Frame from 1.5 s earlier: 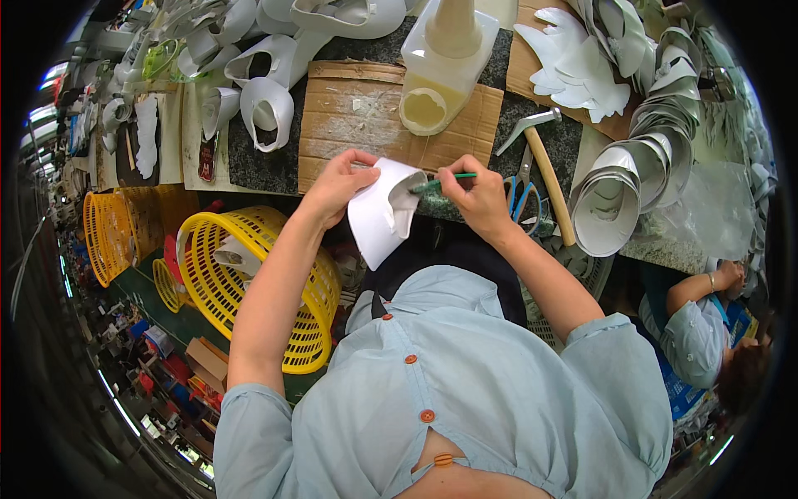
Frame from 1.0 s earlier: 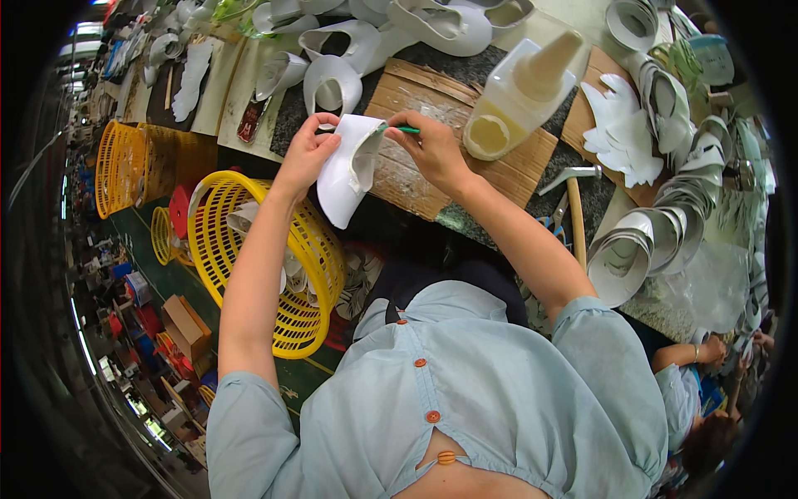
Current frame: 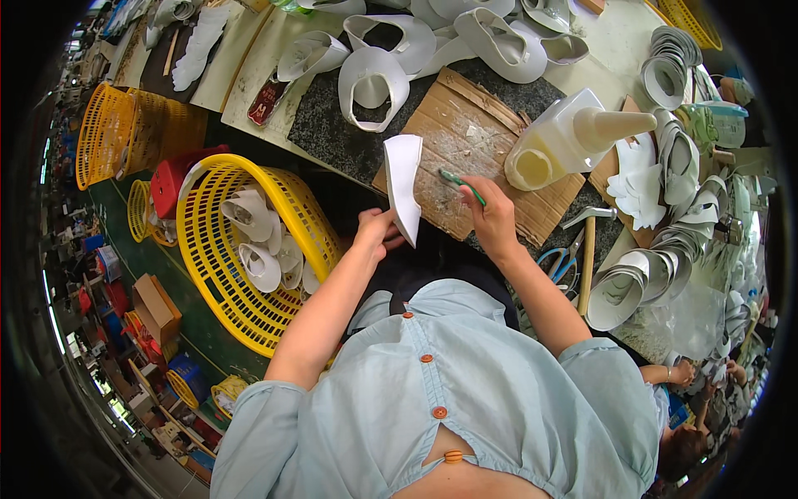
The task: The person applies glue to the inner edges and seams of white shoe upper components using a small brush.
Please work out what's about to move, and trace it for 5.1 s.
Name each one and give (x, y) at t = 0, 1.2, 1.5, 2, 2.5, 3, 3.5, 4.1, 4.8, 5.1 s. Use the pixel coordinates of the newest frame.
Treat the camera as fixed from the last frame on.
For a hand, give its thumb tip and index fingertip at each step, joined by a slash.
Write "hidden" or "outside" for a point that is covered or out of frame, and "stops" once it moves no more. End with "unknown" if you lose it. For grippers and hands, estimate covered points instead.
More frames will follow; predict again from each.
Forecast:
green glue brush: (461, 186) (550, 183) (448, 161) (446, 173) (549, 186) (565, 191) (498, 173) (505, 200) (514, 137) (488, 164)
white shoe upper: (404, 187) (406, 165) (409, 164) (413, 178) (404, 181) (416, 156) (441, 174) (446, 157) (452, 166) (450, 166)
left hand: (396, 211)/(391, 211) (370, 174)/(362, 158) (382, 156)/(376, 139) (385, 181)/(379, 163) (356, 189)/(356, 166) (364, 182)/(355, 148) (392, 178)/(388, 151) (384, 160)/(386, 134) (399, 168)/(414, 146) (400, 168)/(416, 147)
right hand: (462, 191)/(464, 181) (577, 177)/(554, 177) (454, 164)/(447, 150) (448, 176)/(445, 170) (554, 191)/(555, 182) (583, 187)/(570, 193) (528, 164)/(505, 160) (519, 199)/(508, 197) (518, 143)/(520, 128) (489, 168)/(490, 152)

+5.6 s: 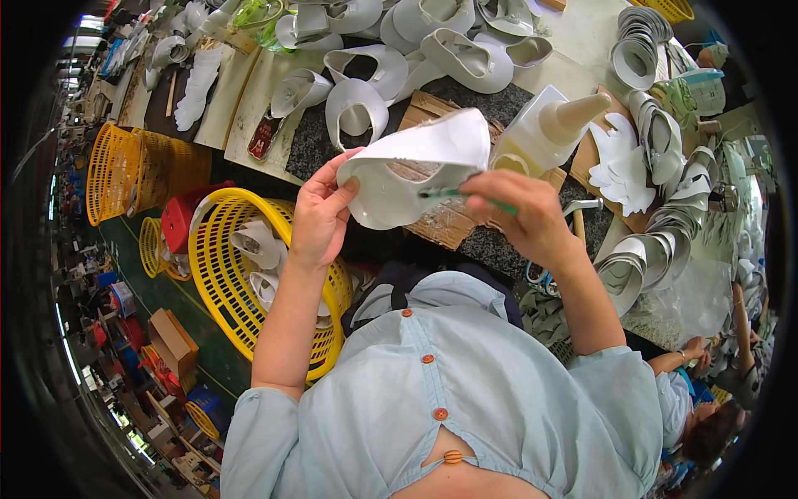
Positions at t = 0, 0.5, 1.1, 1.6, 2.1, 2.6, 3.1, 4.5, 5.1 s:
green glue brush: (465, 195) (422, 182) (434, 188) (468, 188) (490, 213) (497, 212) (520, 222) (290, 177) (467, 178)
white shoe upper: (411, 168) (363, 162) (393, 142) (429, 174) (454, 197) (465, 211) (336, 213) (208, 253) hidden
left hand: (356, 179)/(361, 150) (338, 184)/(336, 156) (361, 174)/(360, 149) unknown
right hand: (475, 200)/(469, 187) (429, 186)/(428, 174) (444, 199)/(439, 186) (482, 193)/(471, 183) (501, 211)/(494, 204) (499, 217)/(500, 205) (527, 220)/(523, 214) (320, 194)/(279, 161) (481, 255)/(417, 196)

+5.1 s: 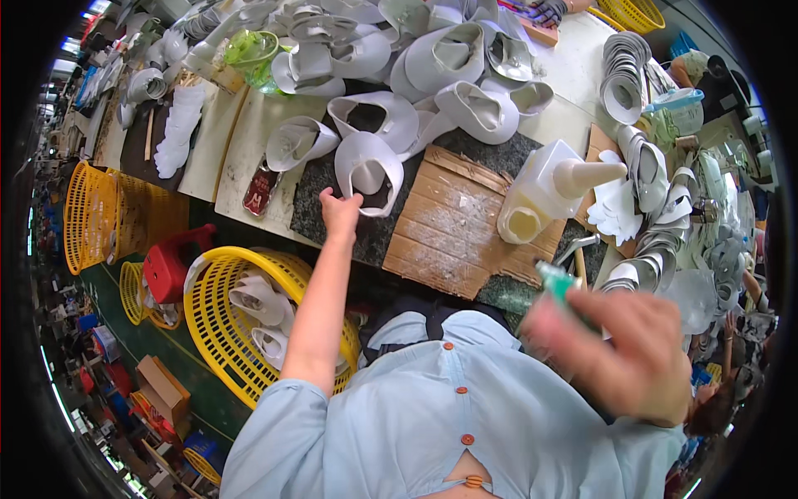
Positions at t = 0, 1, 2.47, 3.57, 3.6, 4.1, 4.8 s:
green glue brush: (561, 287) (552, 240) (531, 256) (536, 241) (534, 242) (549, 274) (538, 230)
white shoe upper: (369, 173) (475, 272) (511, 267) (497, 253) (499, 254) (495, 224) (478, 243)
left hand: (357, 198)/(330, 188) (413, 248)/(410, 227) (417, 226)/(453, 209) (453, 245)/(447, 199) (454, 246)/(449, 201) (452, 257)/(440, 191) (431, 235)/(425, 195)
right hand: (563, 340)/(537, 314) (589, 223)/(570, 223) (541, 259)/(532, 255) (546, 247)/(538, 238) (543, 247)/(538, 236) (551, 276)/(553, 268) (544, 228)/(540, 231)

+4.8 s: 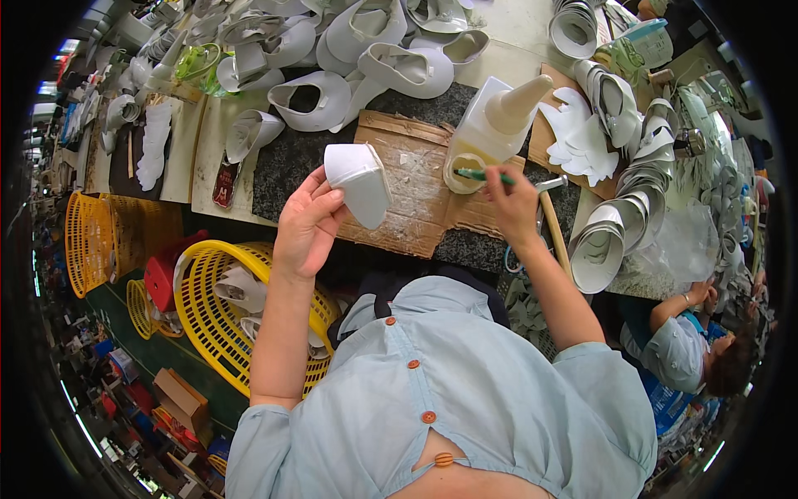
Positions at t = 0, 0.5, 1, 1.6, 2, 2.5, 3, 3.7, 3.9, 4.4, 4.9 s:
green glue brush: (484, 176) (441, 153) (365, 154) (341, 157) (374, 185) (374, 184) (325, 164) (493, 161) (495, 178) (391, 204) (439, 178)
white shoe upper: (358, 182) (371, 178) (318, 209) (289, 219) (300, 200) (308, 195) (271, 191) (302, 187) (331, 186) (354, 181) (342, 233)
left hand: (339, 191)/(338, 156) (364, 206)/(356, 171) (339, 222)/(318, 169) (304, 253)/(280, 204) (232, 232)/(272, 181) (232, 209)/(285, 168) (300, 223)/(272, 167) (279, 200)/(283, 180) (290, 193)/(302, 184) (306, 179)/(323, 166) (306, 209)/(319, 208)
right hand: (489, 173)/(488, 178) (490, 125)/(470, 133) (367, 123)/(371, 129) (350, 133)/(339, 140) (391, 189)/(391, 184) (384, 179)/(383, 174) (334, 153)/(332, 152) (505, 149)/(501, 160) (503, 176)/(499, 175) (397, 208)/(401, 206) (444, 161)/(444, 170)

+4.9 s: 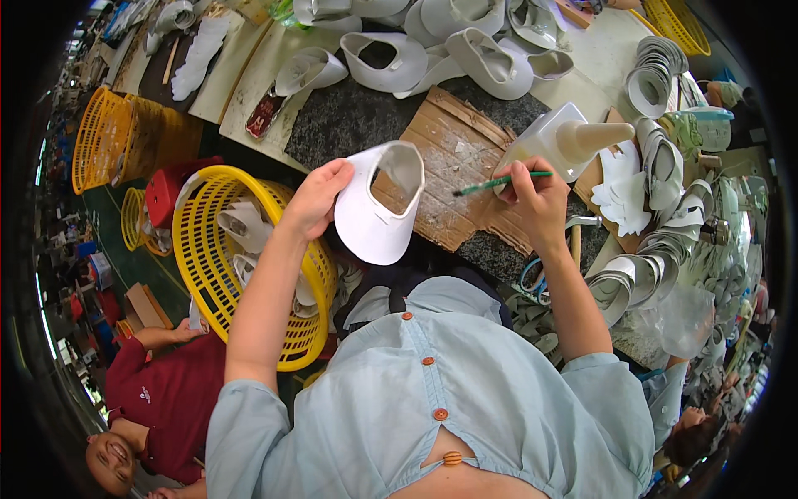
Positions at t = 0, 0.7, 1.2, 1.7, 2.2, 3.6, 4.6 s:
green glue brush: (501, 181) (427, 169) (451, 184) (457, 194) (457, 192) (358, 186) (389, 193)
white shoe upper: (380, 201) (387, 207) (387, 229) (406, 225) (356, 224) (333, 188) (321, 179)
left hand: (352, 165)/(365, 168) (374, 171)/(377, 183) (376, 192)/(369, 200) (391, 198)/(387, 204) (321, 215)/(328, 225) (326, 193)/(336, 186) (353, 211)/(367, 211)
right hand: (512, 166)/(508, 176) (428, 170)/(434, 175) (461, 166)/(458, 180) (469, 197)/(462, 186) (464, 187)/(463, 182) (356, 188)/(357, 184) (362, 189)/(368, 182)

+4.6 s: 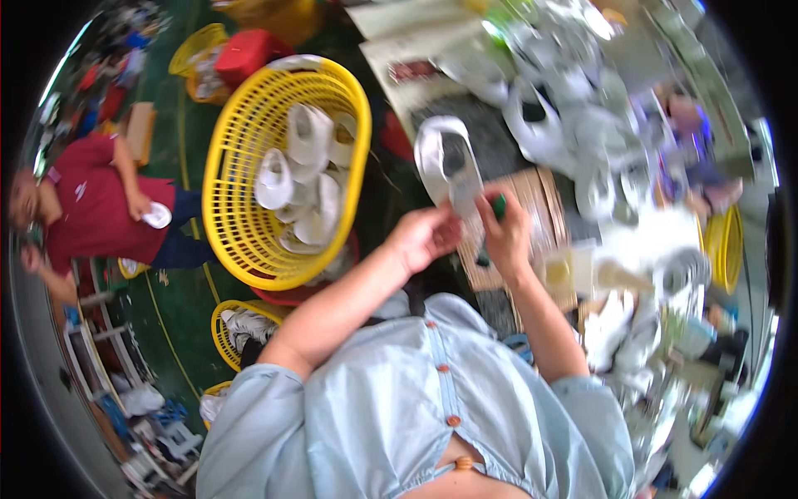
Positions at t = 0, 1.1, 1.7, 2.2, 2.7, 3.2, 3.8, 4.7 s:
green glue brush: (494, 218) (570, 305) (538, 263) (501, 247) (506, 273) (561, 296) (550, 249) (519, 231)
white shoe upper: (449, 165) (494, 230) (501, 234) (490, 234) (492, 209) (521, 197) (494, 203) (499, 200)
left hand: (444, 206)/(452, 215) (471, 231)/(462, 219) (480, 238)/(475, 227) (463, 237)/(457, 228) (470, 194)/(468, 189) (494, 196)/(494, 183) (471, 193)/(467, 191) (476, 186)/(475, 184)
right hand: (480, 199)/(484, 199) (588, 299)/(584, 294) (552, 266)/(547, 260) (504, 253)/(505, 248) (506, 285)/(511, 278) (568, 306)/(569, 301) (569, 258)/(560, 250) (522, 235)/(523, 230)

